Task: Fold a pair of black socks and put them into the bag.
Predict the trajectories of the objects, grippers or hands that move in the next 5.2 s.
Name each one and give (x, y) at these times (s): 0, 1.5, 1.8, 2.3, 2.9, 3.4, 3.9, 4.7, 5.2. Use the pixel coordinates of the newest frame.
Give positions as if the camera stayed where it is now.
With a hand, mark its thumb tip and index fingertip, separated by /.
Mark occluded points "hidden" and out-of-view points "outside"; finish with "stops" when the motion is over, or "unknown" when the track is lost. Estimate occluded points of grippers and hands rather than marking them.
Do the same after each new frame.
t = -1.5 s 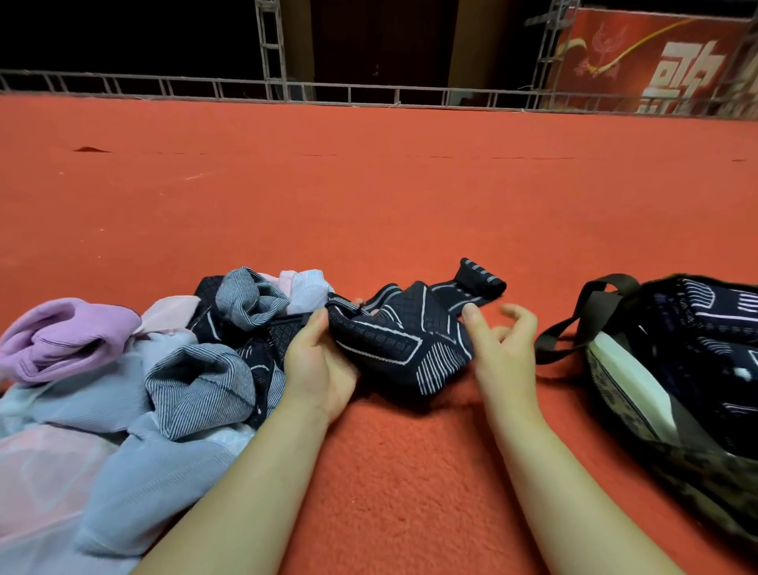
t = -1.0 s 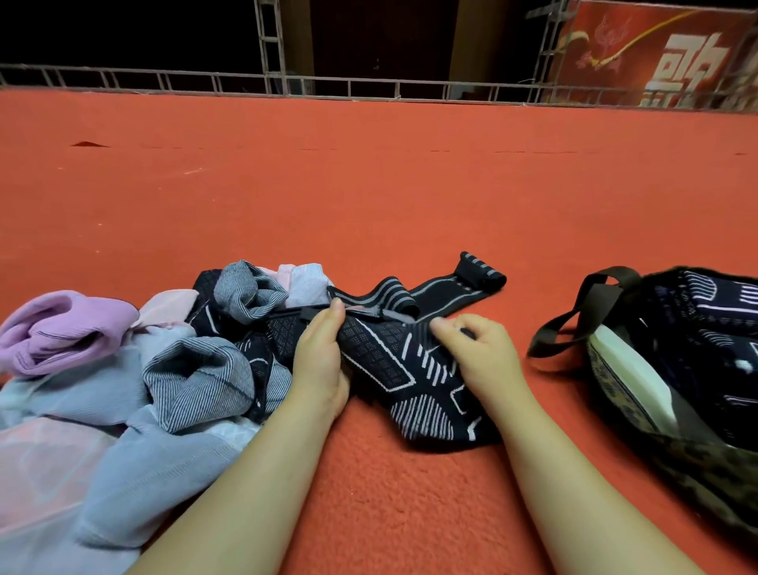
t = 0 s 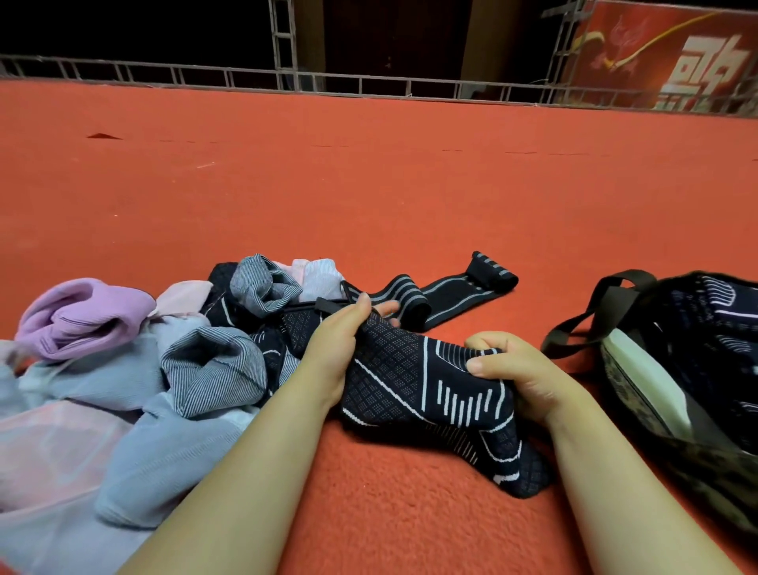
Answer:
black sock with white geometric pattern: (441, 397) (475, 373) (474, 421) (496, 451) (467, 432) (458, 353) (452, 244) (432, 437) (425, 435)
left hand: (371, 294)/(401, 311) (346, 286)/(353, 284) (400, 320)/(402, 333) (428, 357)/(409, 375) (404, 355)/(377, 306) (394, 308)/(398, 316) (400, 228)/(401, 170) (387, 425)/(383, 386) (398, 505)/(405, 423)
right hand: (468, 373)/(499, 363) (509, 359)/(467, 337) (506, 383)/(456, 369) (491, 342)/(471, 401) (441, 368)/(448, 363) (503, 303)/(483, 285) (501, 164)/(498, 185) (458, 377)/(479, 405) (459, 496)/(461, 451)

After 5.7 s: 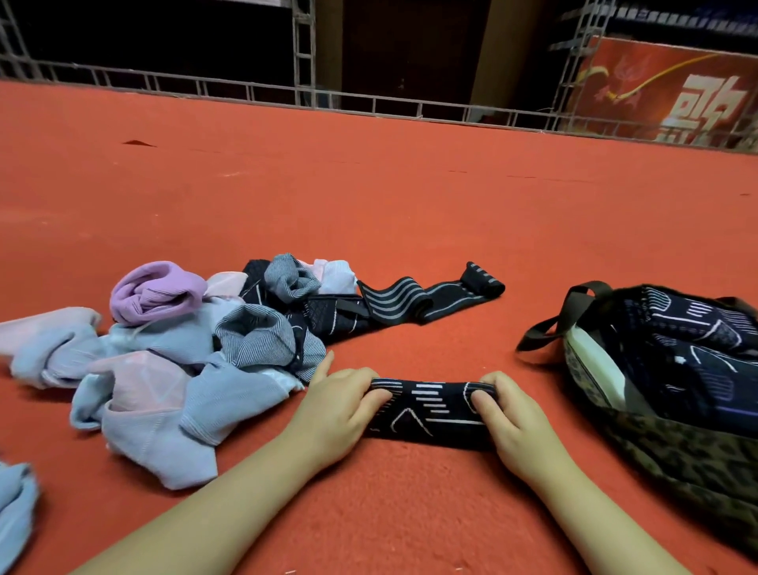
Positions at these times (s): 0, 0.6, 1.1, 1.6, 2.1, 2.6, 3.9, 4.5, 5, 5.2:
black sock with white geometric pattern: (429, 411) (425, 418) (564, 397) outside (733, 363) stops
black band with gray stripes: (429, 300) (429, 300) (429, 300) (429, 300) (429, 300) (429, 300) (430, 297) (440, 344) (462, 402) (457, 401)
left hand: (385, 387)/(380, 393) (390, 390)/(377, 381) (496, 351)/(478, 344) (725, 299)/(722, 266) (708, 321)/(681, 342) (447, 320)/(452, 318) (327, 300)/(335, 302) (382, 327)/(406, 308) (442, 438)/(438, 370) (441, 483)/(459, 402)
right hand: (472, 394)/(474, 406) (448, 393)/(457, 396) (596, 397)/(643, 373) outside outside/(754, 346) (489, 308)/(488, 299) (366, 303)/(371, 317) (431, 331)/(444, 343) (462, 380)/(471, 392) (454, 392)/(462, 397)

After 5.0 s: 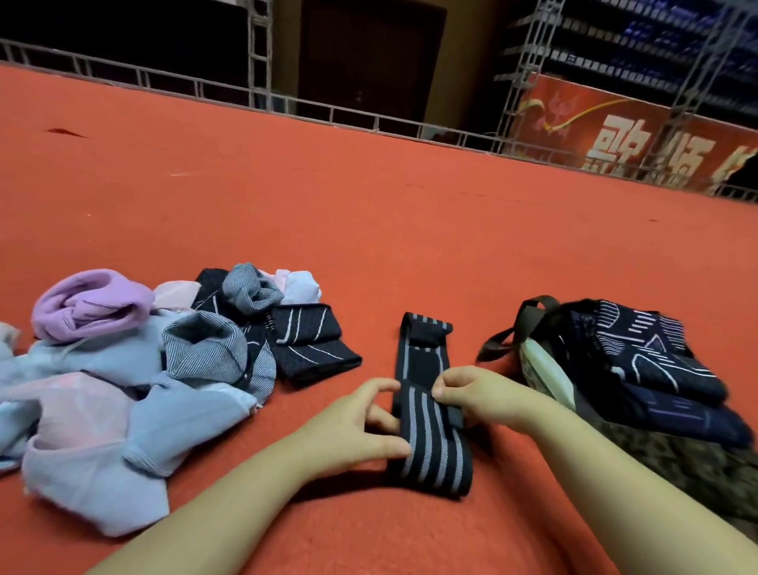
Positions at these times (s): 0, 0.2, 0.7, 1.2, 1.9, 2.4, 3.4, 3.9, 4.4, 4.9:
black band with gray stripes: (429, 415) (424, 414) (431, 407) (440, 426) (443, 429) (436, 414) (429, 417) (423, 413) (530, 382) (707, 315)
left hand: (413, 453)/(406, 383) (411, 499)/(426, 415) (416, 454)/(411, 440) (435, 488)/(436, 425) (427, 438)/(437, 425) (421, 401)/(412, 383) (416, 400)/(416, 369) (436, 406)/(415, 384) (512, 347)/(500, 365) (706, 291)/(669, 307)
right hand: (428, 392)/(438, 405) (420, 405)/(429, 409) (445, 463)/(448, 454) (443, 430)/(464, 384) (467, 397)/(463, 435) (454, 372)/(440, 365) (437, 397)/(446, 377) (453, 383)/(467, 364) (526, 367)/(527, 354) (705, 290)/(744, 292)

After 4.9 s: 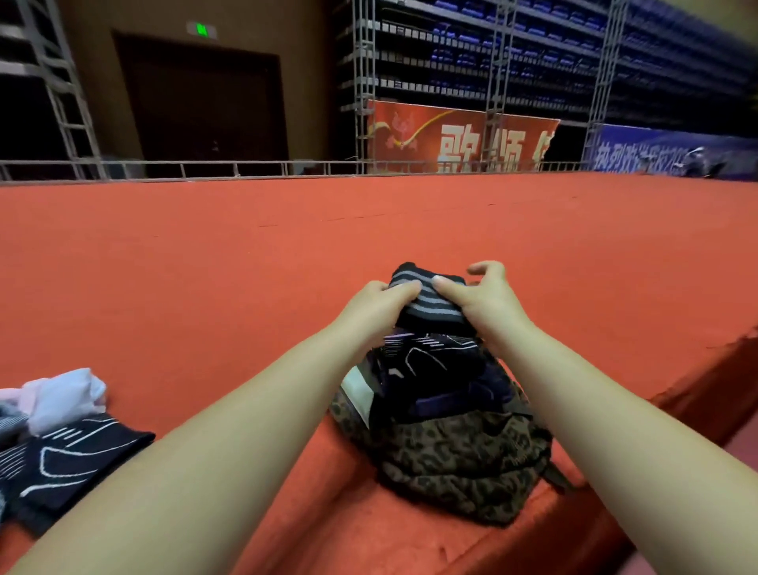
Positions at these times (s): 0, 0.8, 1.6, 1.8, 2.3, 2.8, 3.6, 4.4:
black band with gray stripes: (429, 300) (420, 333) stops
black sock with white geometric pattern: (73, 465) (73, 465) (91, 457) (80, 455) (88, 434) (130, 387) (185, 490) (151, 498)
left hand: (421, 279)/(415, 299) (392, 308)/(378, 297) (50, 477)/(58, 480) (66, 475)/(69, 469) (84, 392)/(75, 365) (97, 352)/(108, 355) (123, 484)/(130, 483) (109, 526)/(161, 479)
right hand: (430, 277)/(465, 268) (420, 293)/(431, 273) (129, 436)/(148, 436) (108, 446)/(129, 441) (114, 339)/(106, 335) (156, 334)/(154, 336) (171, 429)/(194, 434) (153, 537)/(155, 498)

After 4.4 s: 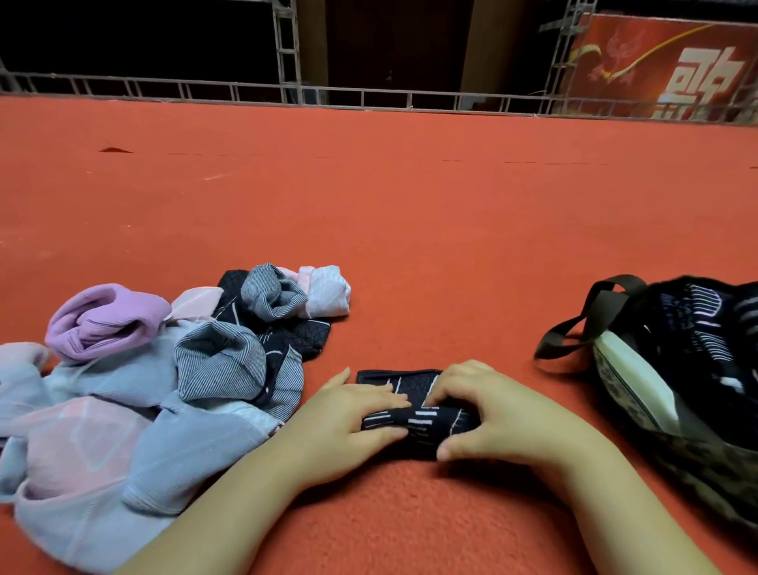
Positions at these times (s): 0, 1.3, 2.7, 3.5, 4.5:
black sock with white geometric pattern: (412, 413) (426, 432) outside outside outside
left hand: (406, 432)/(424, 399) (407, 406)/(393, 402) outside outside outside
right hand: (433, 458)/(422, 416) (433, 395)/(454, 411) outside outside outside

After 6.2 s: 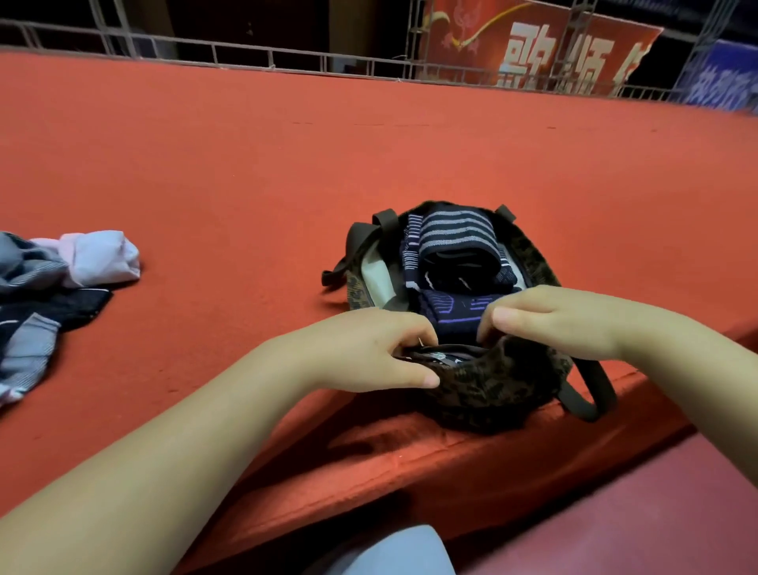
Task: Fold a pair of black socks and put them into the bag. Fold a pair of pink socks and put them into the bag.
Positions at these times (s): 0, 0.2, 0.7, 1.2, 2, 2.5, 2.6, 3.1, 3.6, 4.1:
pink and pale blue sock: (95, 257) (95, 257) (95, 257) (84, 255) (95, 276) (117, 323) (123, 328) (130, 304) (123, 306) (137, 301)
left hand: (438, 379)/(441, 352) (356, 361)/(365, 341) (128, 341)/(124, 350) (91, 296)/(83, 312) (66, 299)/(71, 276) (76, 314)/(95, 324) (76, 320)/(101, 328) (62, 309)/(68, 325) (74, 295)/(71, 312) (12, 286)/(51, 294)
right hand: (470, 325)/(481, 353) (382, 309)/(400, 333) (167, 348)/(188, 355) (103, 248)/(111, 260) (127, 291)/(129, 298) (156, 245)/(171, 271) (143, 265)/(149, 266) (137, 284)/(144, 284) (123, 279)/(125, 291) (183, 269)/(198, 269)

